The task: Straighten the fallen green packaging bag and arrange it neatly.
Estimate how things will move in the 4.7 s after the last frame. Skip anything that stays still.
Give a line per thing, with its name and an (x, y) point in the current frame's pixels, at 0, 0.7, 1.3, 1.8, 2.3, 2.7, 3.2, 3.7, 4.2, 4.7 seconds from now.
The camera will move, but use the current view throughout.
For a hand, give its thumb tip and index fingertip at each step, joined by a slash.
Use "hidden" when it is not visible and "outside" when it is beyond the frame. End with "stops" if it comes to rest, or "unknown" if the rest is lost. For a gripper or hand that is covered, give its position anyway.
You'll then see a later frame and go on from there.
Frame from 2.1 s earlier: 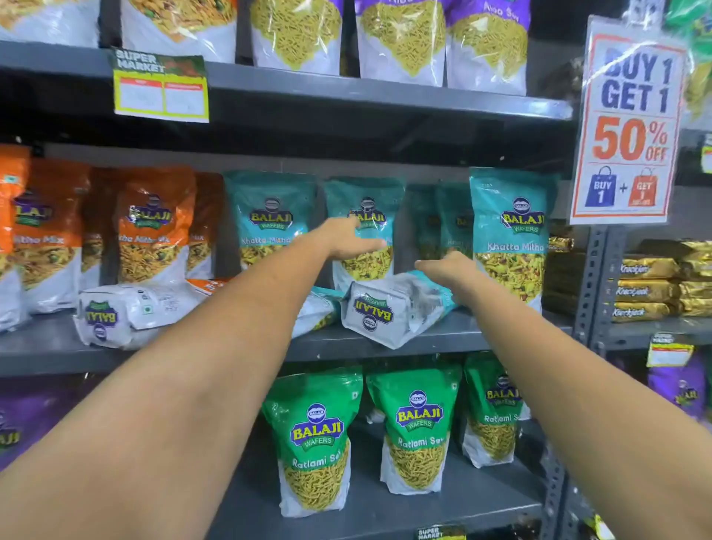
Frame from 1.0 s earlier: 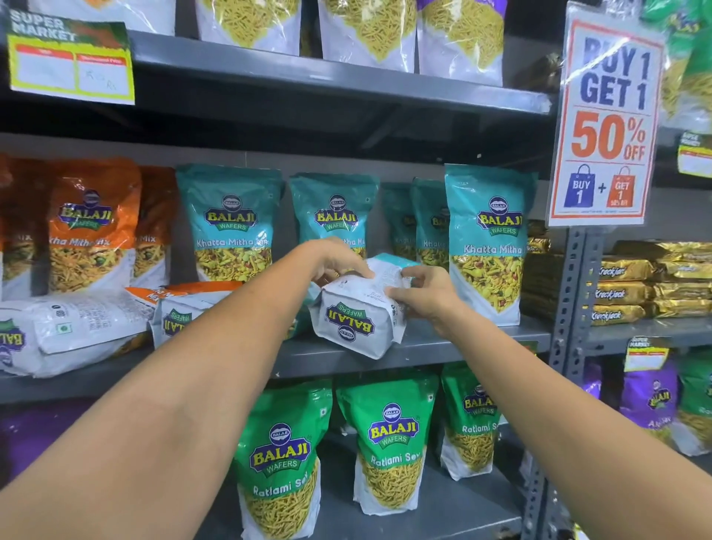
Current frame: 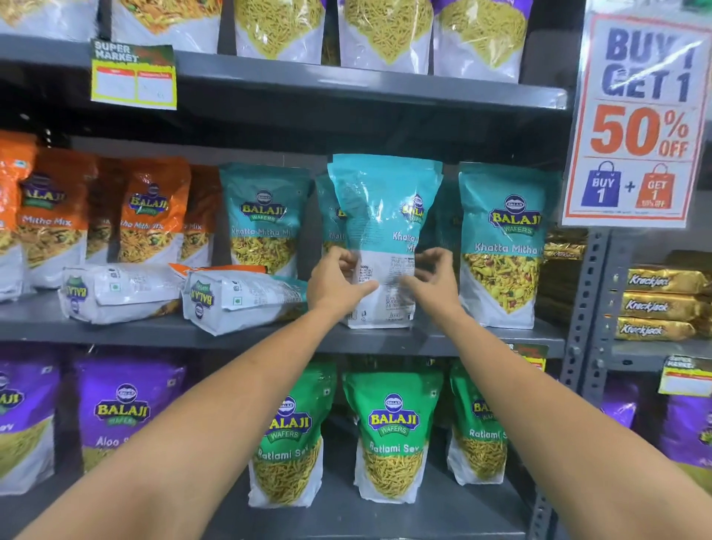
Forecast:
teal Balaji snack bag: (243, 301) (243, 301) (243, 301) (243, 301) (243, 301) (257, 303) (269, 306) (282, 285) (269, 234) (271, 235)
left hand: (380, 282)/(355, 263) (366, 275)/(362, 269) (383, 286)/(354, 256) (390, 283)/(358, 258) (298, 266)/(274, 263) (240, 276)/(224, 282) (247, 276)/(234, 279) (249, 258)/(232, 255) (242, 291)/(216, 269) (238, 287)/(221, 271)
right hand: (398, 277)/(421, 255) (423, 264)/(407, 261) (422, 259)/(412, 259) (409, 262)/(410, 261) (383, 267)/(399, 276) (252, 283)/(271, 286) (239, 284)/(262, 290) (266, 266)/(273, 251) (260, 292)/(250, 272) (283, 255)/(270, 257)

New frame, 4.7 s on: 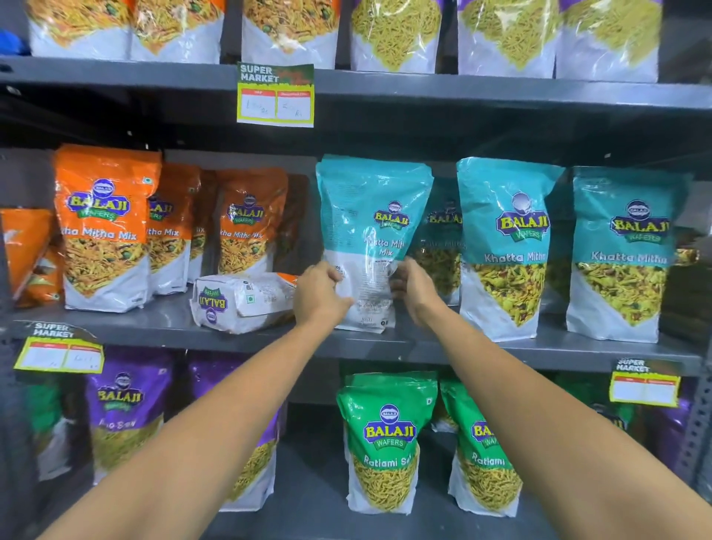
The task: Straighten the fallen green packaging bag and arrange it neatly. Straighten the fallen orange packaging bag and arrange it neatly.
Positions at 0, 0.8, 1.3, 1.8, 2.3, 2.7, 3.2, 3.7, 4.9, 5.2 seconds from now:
orange Balaji snack bag: (243, 302) (243, 302) (243, 302) (243, 302) (234, 302) (232, 300) (216, 242) (204, 241) (200, 238) (194, 238)
left hand: (354, 298)/(340, 282) (357, 296)/(344, 269) (343, 290)/(330, 273) (258, 256)/(254, 259) (249, 274)/(237, 287) (249, 276)/(239, 289) (212, 252)/(197, 238) (200, 268)/(175, 253) (191, 263)/(191, 246) (147, 186)/(152, 191)
right hand: (397, 266)/(384, 268) (388, 272)/(389, 269) (376, 276)/(396, 269) (316, 277)/(336, 281) (237, 277)/(270, 289) (244, 282)/(261, 286) (217, 283)/(237, 253) (216, 291)/(246, 260) (216, 265)/(226, 259) (189, 248)/(249, 245)

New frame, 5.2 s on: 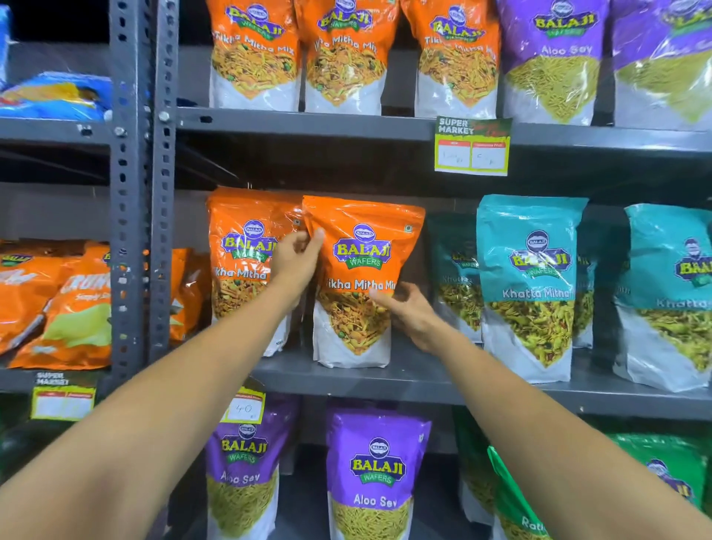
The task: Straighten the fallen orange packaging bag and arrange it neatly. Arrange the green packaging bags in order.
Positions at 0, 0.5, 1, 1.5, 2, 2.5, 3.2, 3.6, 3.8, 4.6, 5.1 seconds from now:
teal Balaji snack bag: (528, 287) (528, 287) (528, 287) (528, 287) (528, 287) (524, 286) (497, 286) (496, 285) (498, 286) (492, 285) (492, 282)
left hand: (320, 230)/(316, 234) (342, 244)/(314, 247) (380, 327)/(319, 297) (370, 340)/(329, 300) (364, 335)/(331, 333) (531, 343)/(472, 314) (522, 338)/(460, 308) (514, 324)/(456, 305) (453, 265)/(446, 268) (500, 335)/(450, 310) (514, 329)/(483, 317)
right hand: (367, 292)/(393, 287) (367, 284)/(389, 283) (408, 217)/(409, 225) (373, 317)/(383, 298) (420, 331)/(431, 335) (551, 327)/(566, 309) (550, 228)/(543, 239) (545, 228)/(537, 238) (523, 313)/(515, 302) (509, 343)/(518, 321) (564, 345)/(575, 340)

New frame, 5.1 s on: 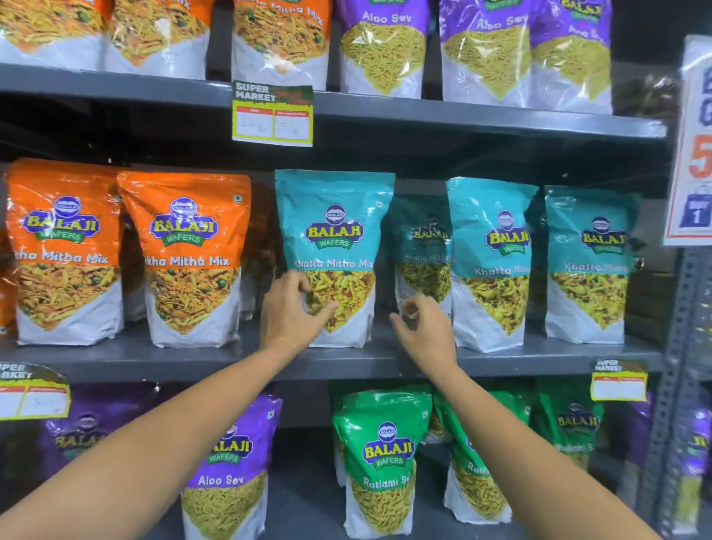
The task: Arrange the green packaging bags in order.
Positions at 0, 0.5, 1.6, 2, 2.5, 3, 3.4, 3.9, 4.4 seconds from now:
teal Balaji snack bag: (491, 265) (489, 262) (472, 264) stops
left hand: (338, 303)/(305, 292) (504, 310)/(456, 291) (502, 296)/(435, 279) (437, 243)/(440, 249) (433, 277)/(430, 274) (478, 310)/(428, 284) (465, 293)/(422, 266) (586, 305)/(538, 277) (597, 310)/(549, 299)
right hand: (392, 316)/(403, 311) (527, 292)/(534, 288) (522, 213)/(520, 222) (481, 299)/(488, 283) (479, 301)/(491, 286) (497, 308)/(492, 295) (499, 308)/(508, 293) (612, 290)/(636, 283) (616, 293)/(626, 290)

